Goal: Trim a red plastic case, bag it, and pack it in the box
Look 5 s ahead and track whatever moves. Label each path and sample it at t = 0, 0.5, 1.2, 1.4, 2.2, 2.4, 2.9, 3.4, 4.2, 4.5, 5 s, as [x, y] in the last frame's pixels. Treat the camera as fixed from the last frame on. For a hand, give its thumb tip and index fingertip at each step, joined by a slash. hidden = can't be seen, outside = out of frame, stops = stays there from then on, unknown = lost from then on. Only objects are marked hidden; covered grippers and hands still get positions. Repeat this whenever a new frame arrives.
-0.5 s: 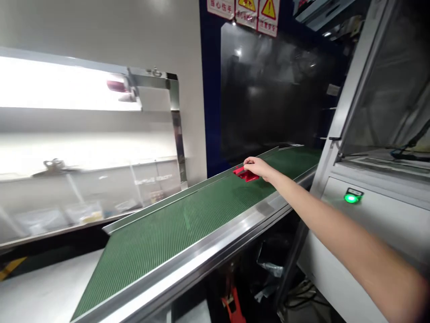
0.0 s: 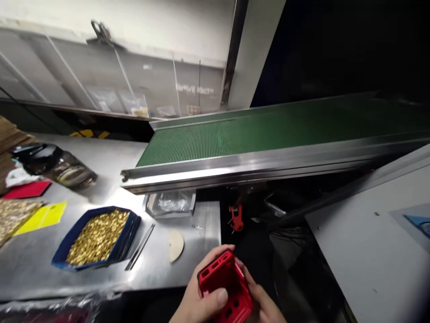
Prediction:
red plastic case with black trim: [226, 289] outside outside outside outside outside outside outside outside outside outside
left hand: [223, 289]/[228, 244] outside outside outside outside outside outside outside outside outside outside
right hand: [245, 279]/[234, 268] [246, 308]/outside [256, 311]/outside [257, 310]/outside [257, 306]/outside [257, 309]/outside [255, 309]/outside [262, 304]/outside [243, 316]/outside outside outside

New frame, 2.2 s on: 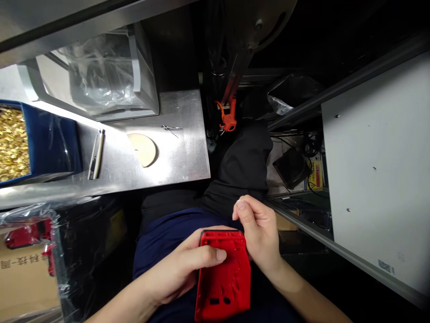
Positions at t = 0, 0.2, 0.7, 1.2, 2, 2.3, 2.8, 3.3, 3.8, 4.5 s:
red plastic case with black trim: [224, 277] [224, 276] [223, 276] [223, 274] [230, 280] [236, 283] [238, 287] [239, 287] [234, 281] [199, 266]
left hand: [226, 256]/[236, 236] [226, 255]/[235, 234] [227, 251]/[237, 236] [223, 250]/[232, 234] [231, 269]/[239, 262] [240, 283]/[239, 281] [237, 290]/[229, 290] [238, 289]/[229, 290] [236, 283]/[238, 281] [159, 269]/[204, 222]
right hand: [237, 202]/[235, 226] [237, 204]/[228, 221] [234, 204]/[226, 220] [244, 199]/[235, 215] [217, 216]/[204, 225] [209, 238]/[212, 247] [212, 244]/[211, 251] [213, 243]/[213, 249] [209, 235]/[198, 239] [177, 144]/[178, 141]

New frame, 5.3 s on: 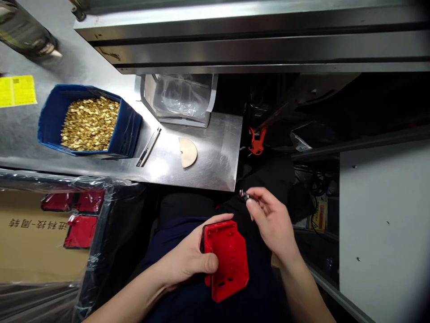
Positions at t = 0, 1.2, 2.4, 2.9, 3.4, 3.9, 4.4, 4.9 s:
red plastic case with black trim: [226, 260] [239, 270] [223, 269] [234, 252] [263, 276] [250, 267] [245, 269] [246, 269]
small metal nail clipper: [245, 196] [228, 238] [210, 154] stops
left hand: [216, 263]/[230, 217] [238, 264]/[248, 227] [227, 263]/[233, 226] [241, 226]/[242, 217] [285, 289]/[277, 249] [265, 262]/[265, 229] [258, 257]/[259, 249] [260, 262]/[270, 246]
right hand: [245, 200]/[242, 196] [243, 249]/[233, 237] [212, 163]/[214, 155] [242, 283]/[240, 274] [263, 244]/[257, 248] [264, 216]/[264, 226] [242, 226]/[241, 230] [250, 217]/[250, 224]

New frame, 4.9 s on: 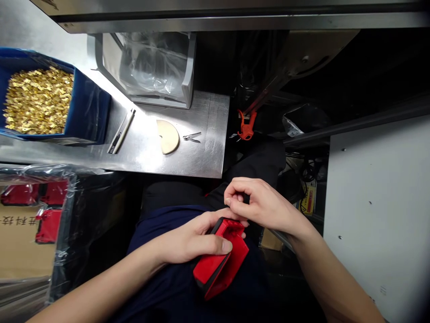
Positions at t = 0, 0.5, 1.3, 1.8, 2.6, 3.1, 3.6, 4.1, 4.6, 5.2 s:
red plastic case with black trim: [221, 258] [223, 259] [210, 213] [218, 218] [216, 210] [212, 212] [190, 223] [148, 233] [157, 222] [165, 211]
cream half-round felt pad: [169, 136] [169, 136] [169, 136] [169, 136] [169, 136] [169, 136] [169, 136] [169, 136] [159, 135] [186, 212]
left hand: [236, 251]/[250, 233] [231, 250]/[232, 240] [205, 182]/[217, 189] [212, 187]/[224, 199] [209, 182]/[225, 185] [213, 196]/[227, 193] [167, 177]/[202, 179] [125, 210]/[152, 194] [130, 201]/[165, 189] [156, 182]/[178, 184]
right hand: [230, 205]/[230, 211] [224, 218]/[221, 210] [218, 244]/[217, 231] [223, 240]/[222, 239] [218, 224]/[217, 222] [213, 214]/[209, 203] unknown

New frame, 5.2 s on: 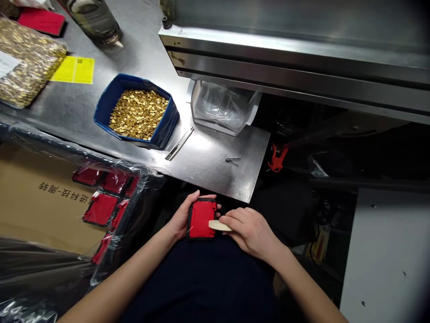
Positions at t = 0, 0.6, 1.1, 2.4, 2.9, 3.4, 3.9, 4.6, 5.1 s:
cream half-round felt pad: [220, 226] [221, 221] [209, 229] [218, 214] [219, 215] [217, 217] [215, 215] [214, 213] [218, 218]
right hand: [224, 231]/[219, 224] [229, 226]/[220, 222] [227, 225]/[218, 223] [227, 219]/[218, 219] [229, 219]/[220, 218] [228, 219]/[220, 219] [226, 217]/[219, 217] [226, 217]/[220, 219] [231, 220]/[224, 220]

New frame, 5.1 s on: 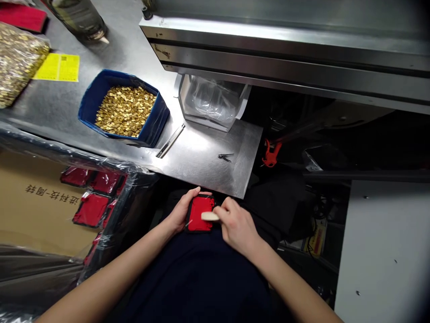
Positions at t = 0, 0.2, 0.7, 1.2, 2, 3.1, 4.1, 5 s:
cream half-round felt pad: [210, 216] [216, 211] [215, 213] [215, 209] [207, 207] [213, 212] [213, 204] [198, 145]
right hand: [223, 217]/[216, 218] [225, 217]/[218, 218] [226, 219]/[219, 219] [224, 217]/[217, 218] [216, 216]/[211, 216] [223, 217]/[219, 218] [220, 208]/[217, 206] [278, 160]/[268, 153]

